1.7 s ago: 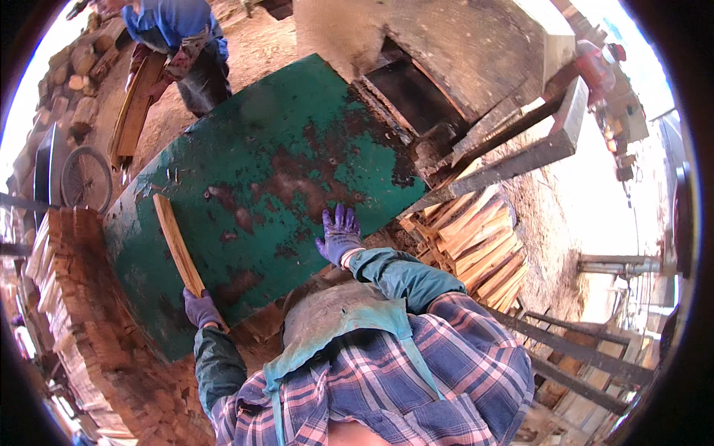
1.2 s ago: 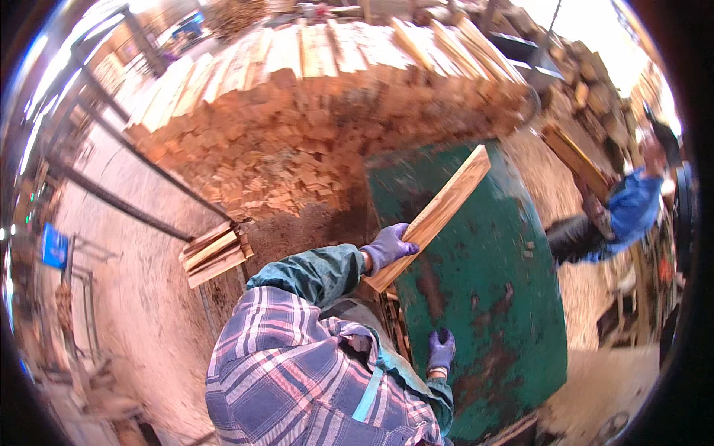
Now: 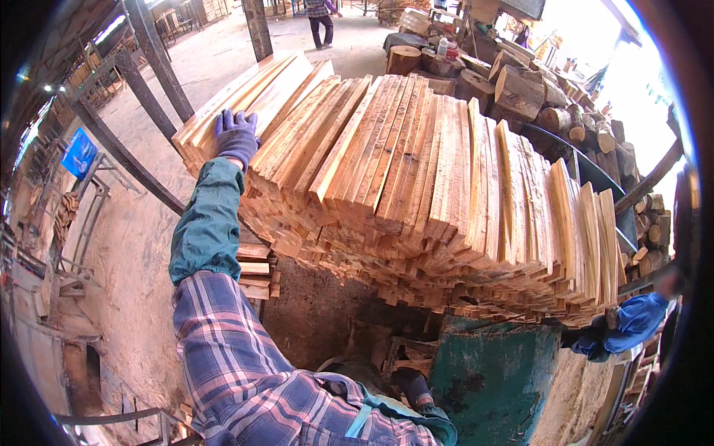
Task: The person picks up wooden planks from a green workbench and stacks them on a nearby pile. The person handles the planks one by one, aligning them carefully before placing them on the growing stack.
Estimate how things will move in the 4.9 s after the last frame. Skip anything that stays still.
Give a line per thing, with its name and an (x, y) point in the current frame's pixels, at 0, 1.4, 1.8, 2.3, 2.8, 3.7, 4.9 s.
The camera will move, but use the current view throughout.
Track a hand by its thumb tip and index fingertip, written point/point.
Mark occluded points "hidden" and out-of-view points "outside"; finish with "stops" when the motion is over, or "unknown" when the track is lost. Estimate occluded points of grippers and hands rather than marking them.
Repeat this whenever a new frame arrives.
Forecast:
left hand: (261, 138)/(257, 115) (229, 115)/(234, 103) (511, 188)/(522, 182) outside outside outside outside
right hand: (396, 384)/(396, 378) (391, 386)/(390, 382) (398, 387)/(398, 380) outside outside outside outside

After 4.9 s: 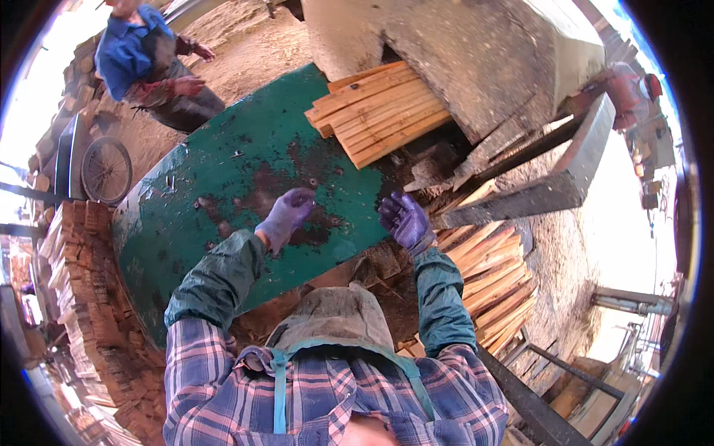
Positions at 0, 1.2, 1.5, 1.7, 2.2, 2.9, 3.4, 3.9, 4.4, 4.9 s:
even bundle of wooden slats: (385, 111) (363, 129) (325, 166) (310, 180) (194, 293) outside outside hidden hidden hidden
left hand: (313, 204)/(315, 193) (339, 123)/(325, 123) (285, 174)/(291, 173) (280, 187)/(280, 180) (181, 304)/(174, 282) outside outside (139, 368)/(131, 360) (241, 266)/(236, 250) (294, 216)/(286, 191)
right hand: (407, 198)/(394, 195) (387, 138)/(402, 145) (364, 173)/(379, 168) (366, 171)/(358, 173) (228, 241)/(227, 239) outside outside (162, 356)/(167, 353) (389, 198)/(385, 197) (449, 145)/(447, 145)

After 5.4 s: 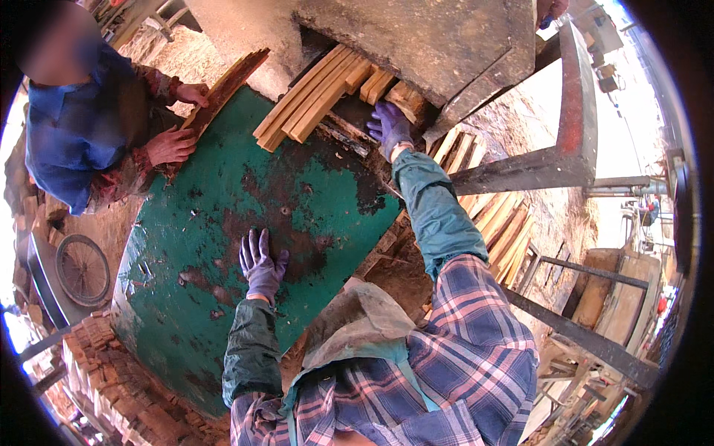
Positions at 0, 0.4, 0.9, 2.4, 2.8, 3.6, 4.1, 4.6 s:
rough wooden slab: (408, 100) (401, 104) (366, 178) (560, 158) (552, 121) hidden hidden hidden
uneven bundle of wooden slats: (318, 95) (318, 95) (318, 95) hidden hidden (328, 111) (322, 100) (329, 102)
left hand: (284, 251)/(263, 230) (283, 253)/(263, 230) (283, 241)/(265, 221) (315, 265)/(313, 257) (302, 275)/(301, 270) (306, 132)/(282, 104) (318, 99)/(297, 74) (319, 76)/(301, 66)
right hand: (381, 103)/(381, 104) (413, 102)/(408, 112) (346, 224)/(342, 222) (551, 145)/(542, 145) (567, 125)/(553, 116) (400, 176)/(390, 176) (360, 98)/(376, 105) (345, 119)/(357, 124)

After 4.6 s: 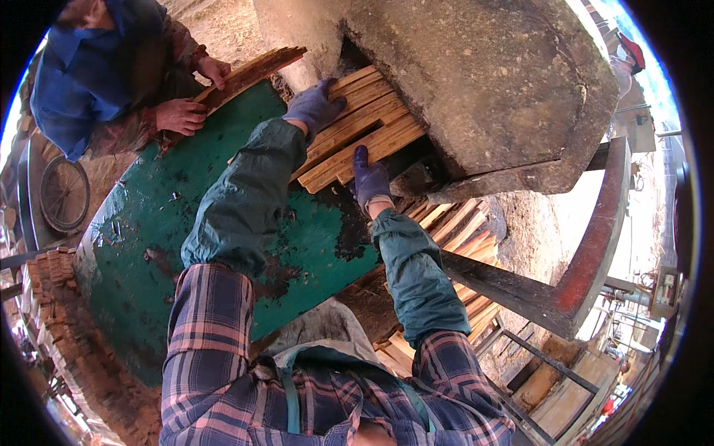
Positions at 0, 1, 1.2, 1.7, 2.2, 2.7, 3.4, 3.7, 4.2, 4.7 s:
uneven bundle of wooden slats: (344, 132) (331, 137) (327, 139) (318, 147) (322, 152) (301, 177) (248, 258) (192, 292) (97, 317) (104, 301)
smooth flat wooden slat: hidden hidden hidden hidden hidden (292, 129) (207, 232) (123, 309) (73, 385) (86, 374)
left hand: (344, 100)/(330, 81) (358, 133)/(338, 90) (347, 137)/(329, 95) (327, 149)/(311, 107) (325, 123)/(311, 101) (284, 161)/(281, 148) (217, 236)/(228, 222) (154, 305)/(153, 267) (130, 371)/(107, 346) (142, 372)/(124, 351)
right hand: (355, 150)/(366, 156) (315, 172)/(337, 181) (307, 177)/(335, 184) (289, 191)/(329, 190) (363, 168)/(380, 165) (294, 200)/(341, 194) (293, 259)/(291, 244) (226, 285)/(218, 271) (144, 339)/(128, 301) (167, 335)/(145, 302)

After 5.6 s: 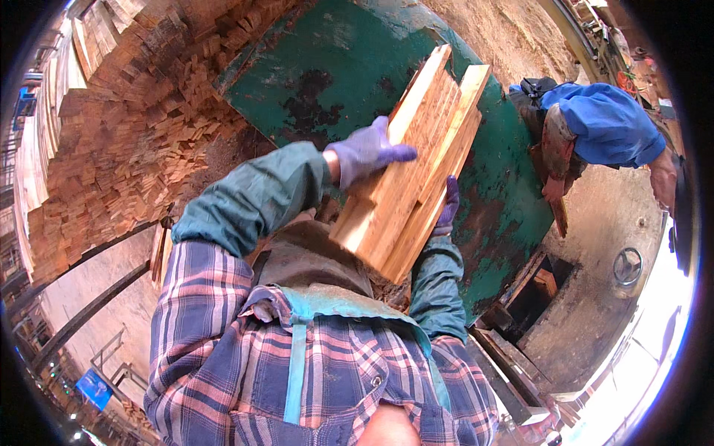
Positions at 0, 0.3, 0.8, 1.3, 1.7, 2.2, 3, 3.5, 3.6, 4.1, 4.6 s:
uneven bundle of wooden slats: (411, 173) (408, 169) (388, 160) (381, 151) (380, 141) (390, 159) (436, 104) (398, 17) outside (18, 149) (34, 144)
smooth flat wooden slat: (399, 128) (400, 125) (346, 131) (348, 125) (351, 105) (323, 45) stops
left hand: (414, 154)/(393, 133) (401, 163)/(390, 139) (300, 147)/(344, 147) (341, 137)/(346, 125) (331, 122)/(330, 101) (382, 149)/(369, 123) (375, 168)/(362, 85) (324, 137)/(295, 75) (265, 119)/(227, 66) unknown
right hand: (452, 179)/(433, 164) (444, 186)/(426, 168) (440, 174)/(424, 162) (421, 159)/(407, 151) (404, 149)/(400, 141) (432, 172)/(412, 158) (415, 180)/(424, 153) (405, 125)/(402, 113) (372, 87)/(369, 76) unknown

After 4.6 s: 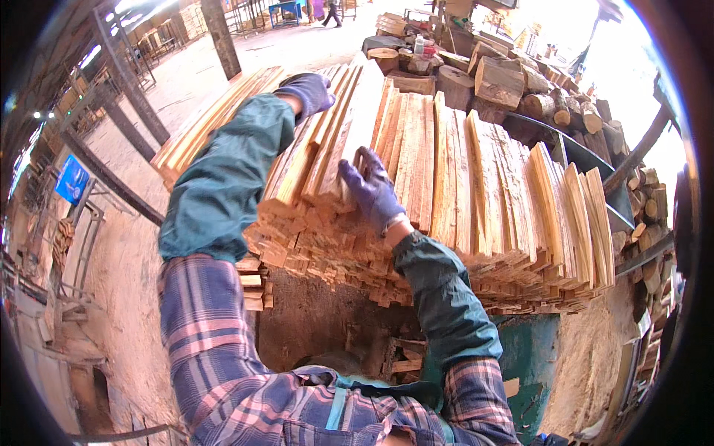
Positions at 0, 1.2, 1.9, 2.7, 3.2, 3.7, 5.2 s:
uneven bundle of wooden slats: (326, 136) (353, 139) (327, 152) (335, 125) hidden hidden hidden
left hand: (335, 96)/(328, 84) (381, 59)/(367, 62) (364, 89)/(359, 84) (290, 174)/(273, 152) (442, 365)/(456, 362) outside (426, 443)/(446, 434)
right hand: (345, 163)/(365, 151) (339, 192)/(360, 160) (344, 176)/(367, 153) (320, 178)/(346, 140) (444, 381)/(449, 376) outside outside

